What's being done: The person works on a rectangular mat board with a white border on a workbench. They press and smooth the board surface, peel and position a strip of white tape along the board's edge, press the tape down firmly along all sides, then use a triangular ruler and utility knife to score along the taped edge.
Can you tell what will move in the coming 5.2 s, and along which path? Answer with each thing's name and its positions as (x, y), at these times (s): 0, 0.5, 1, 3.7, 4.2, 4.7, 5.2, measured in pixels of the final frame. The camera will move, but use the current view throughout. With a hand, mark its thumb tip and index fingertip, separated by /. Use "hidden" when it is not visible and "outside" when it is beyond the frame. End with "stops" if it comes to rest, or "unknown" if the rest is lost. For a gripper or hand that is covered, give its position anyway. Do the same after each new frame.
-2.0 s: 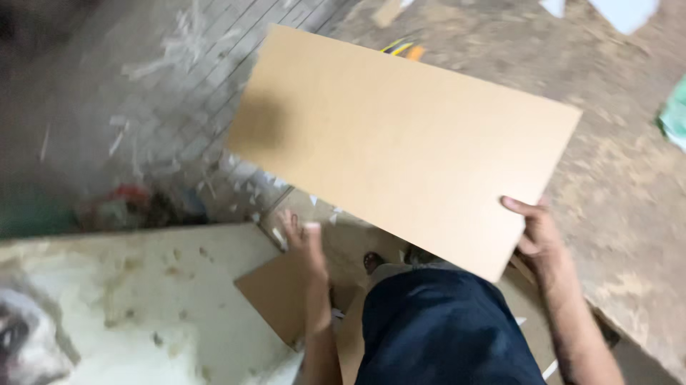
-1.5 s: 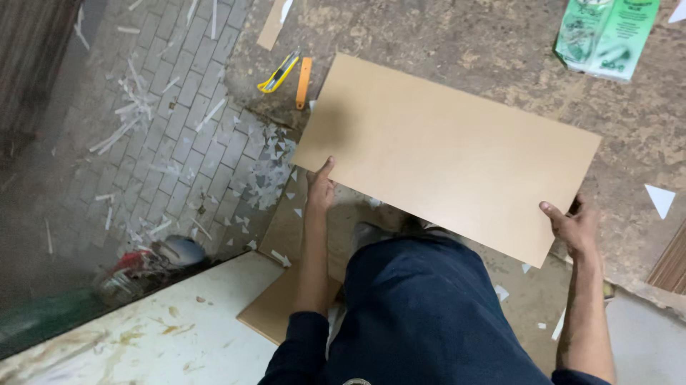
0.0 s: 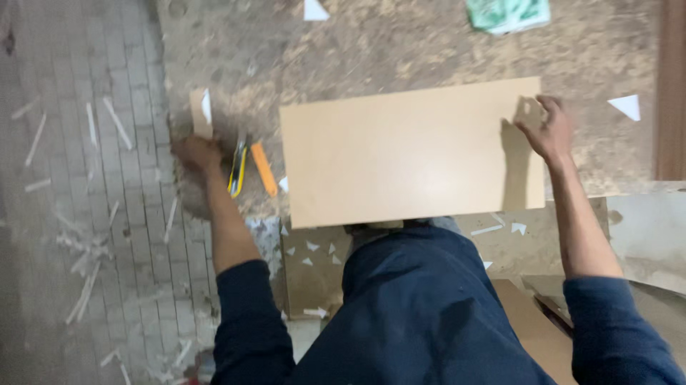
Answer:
large tan rectangular board: (414, 153) (428, 165) stops
green glue pouch: (508, 13) outside (438, 79) (381, 174) (376, 175) (384, 176) (384, 178)
small tan spreader strip: (202, 115) (208, 160) (310, 224) (378, 194) (379, 201) (378, 203) (381, 212)
left hand: (223, 130)/(203, 135) (228, 172)/(208, 168) (330, 236)/(307, 228) (360, 195)/(374, 191) (368, 205)/(376, 201) (363, 208)/(370, 202) (367, 216)/(375, 209)
right hand: (507, 116)/(534, 88) (493, 5)/outside (436, 107)/(443, 104) (397, 156)/(386, 145) (384, 185)/(374, 172) (382, 179)/(372, 167) (381, 180)/(373, 166)

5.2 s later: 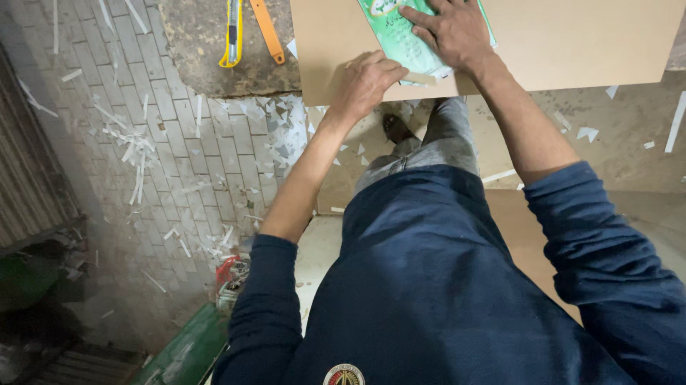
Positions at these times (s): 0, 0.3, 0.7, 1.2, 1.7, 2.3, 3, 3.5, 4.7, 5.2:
large tan rectangular board: (495, 15) (495, 15) (495, 15) (495, 15) (495, 15) (495, 15) (495, 15) (495, 15) outside outside
green glue pouch: (418, 24) (417, 25) (420, 29) (421, 28) (440, 0) outside hidden hidden hidden hidden
small tan spreader strip: (412, 77) (414, 76) (414, 81) (407, 85) (388, 83) (267, 137) (331, 155) (322, 187) (331, 95) (325, 94)
left hand: (392, 80)/(403, 71) (396, 80)/(406, 72) (393, 84)/(403, 77) (386, 87)/(399, 79) (373, 87)/(378, 85) (274, 147)/(265, 136) (342, 158)/(330, 151) (331, 188)/(315, 183) (336, 124)/(324, 108) (325, 131)/(317, 106)
right hand: (416, 32)/(406, 12) (415, 35)/(405, 15) (412, 32)/(406, 15) (412, 30)/(407, 14) outside outside outside (369, 36)/(359, 30) outside outside

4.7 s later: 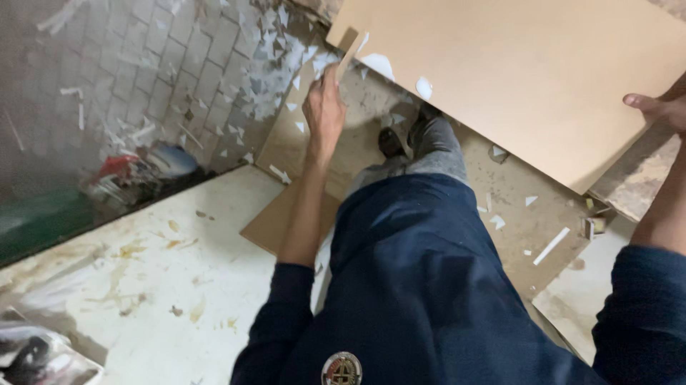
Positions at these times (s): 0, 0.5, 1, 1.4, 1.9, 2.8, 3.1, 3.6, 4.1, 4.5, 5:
large tan rectangular board: (525, 56) (514, 73) (512, 73) (509, 65) (508, 61) (506, 60) (504, 59) (507, 66) (507, 68) (505, 70) (482, 83)
small tan spreader strip: (348, 56) (343, 50) (374, 66) (376, 76) (357, 53) (322, 47) (407, 83) (361, 56) (443, 111) (415, 104) (435, 125)
left hand: (336, 85)/(335, 62) (322, 84)/(330, 56) (360, 108)/(363, 78) (355, 97)/(358, 73) (340, 75)/(342, 48) (317, 62)/(314, 26) (381, 96)/(385, 75) (346, 90)/(351, 62) (410, 127)/(418, 108) (382, 121)/(389, 97) (413, 152)/(418, 126)
right hand: (620, 89)/(629, 62) (590, 108)/(604, 80) (598, 107)/(632, 73) (599, 106)/(629, 75) (604, 104)/(635, 74) (607, 103)/(628, 78) (602, 101)/(620, 78) (598, 101)/(625, 83) (600, 106)/(620, 82) (596, 108)/(628, 76) (568, 116)/(631, 68)

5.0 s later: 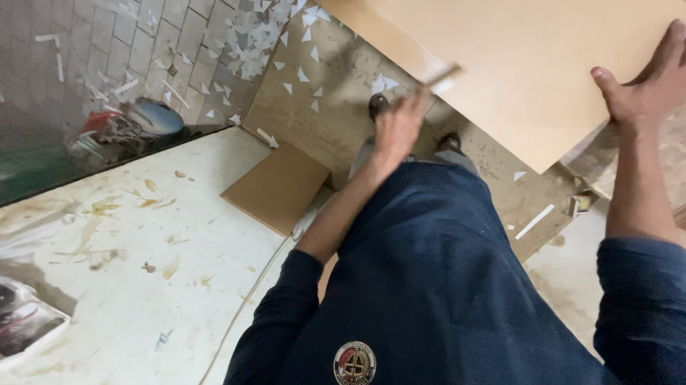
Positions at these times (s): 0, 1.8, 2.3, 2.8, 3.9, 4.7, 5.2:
large tan rectangular board: (498, 30) hidden hidden (516, 97) (513, 98) (506, 57) (501, 26)
small tan spreader strip: (439, 78) hidden (475, 119) (507, 138) (531, 155) (465, 129) (435, 142)
left hand: (413, 109)/(420, 78) (414, 112)/(424, 84) (446, 146)/(467, 124) (472, 160)/(488, 138) (492, 176)/(508, 158) (466, 140)/(471, 133) (426, 156)/(426, 133)

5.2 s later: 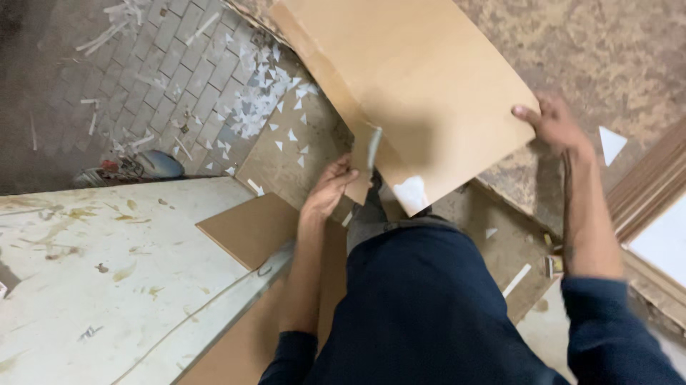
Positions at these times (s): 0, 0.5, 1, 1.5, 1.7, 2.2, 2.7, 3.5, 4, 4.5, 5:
large tan rectangular board: (405, 77) outside (401, 26) (400, 53) (400, 56) (395, 53) (389, 61) (378, 69) (378, 73) (374, 70) (370, 73)
small tan spreader strip: (363, 163) (234, 107) (251, 73) (293, 50) (284, 70) (299, 80) (278, 65) (302, 75) (316, 83) (353, 118) (378, 136)
left hand: (355, 173)/(356, 156) (240, 119)/(237, 106) (246, 79)/(245, 74) (279, 42)/(294, 40) (265, 65)/(280, 60) (285, 96)/(292, 74) (266, 79)/(265, 61) (294, 99)/(297, 75) (308, 111)/(307, 93) (335, 135)/(335, 113) (356, 152)/(361, 133)
right hand: (511, 108)/(512, 102) (401, 91)/(405, 84) (376, 132)/(385, 123) (387, 146)/(387, 140) (387, 146)/(389, 140) (386, 139)/(384, 135) (389, 146)/(388, 131) (402, 164)/(389, 135) (405, 159)/(387, 135) (407, 154)/(385, 133) (403, 145)/(379, 129)

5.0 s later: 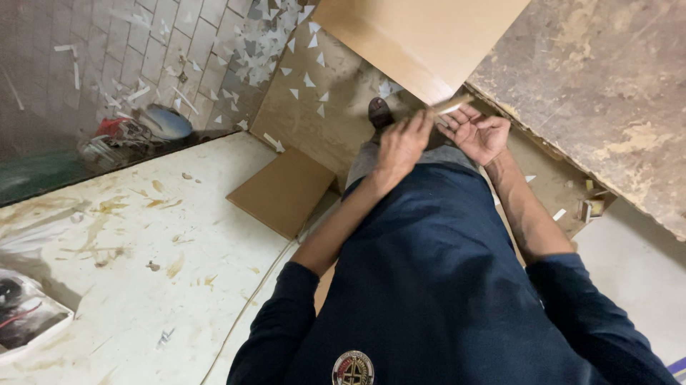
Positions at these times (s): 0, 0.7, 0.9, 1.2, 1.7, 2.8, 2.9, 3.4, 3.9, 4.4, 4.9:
large tan rectangular board: (431, 13) (426, 19) (426, 20) outside outside (516, 25) (516, 25) (515, 29) (517, 37) stops
small tan spreader strip: (448, 106) (424, 74) (439, 119) (360, 79) (282, 68) outside outside (344, 25) outside outside outside
left hand: (418, 125)/(427, 102) (399, 95)/(405, 71) (410, 131)/(422, 112) (353, 88)/(363, 75) (277, 75)/(280, 51) (320, 23)/outside (329, 30)/outside (319, 60)/(326, 31) (315, 39)/(315, 6) (338, 50)/(342, 16) (309, 7)/outside
right hand: (482, 118)/(447, 94) (481, 118)/(442, 94) (481, 108)/(445, 89) (485, 80)/(444, 73) outside (402, 90)/(394, 87) (445, 109)/(450, 101) (601, 168)/(585, 163) (573, 173)/(572, 172) (573, 175)/(572, 173) (567, 175)/(569, 170)

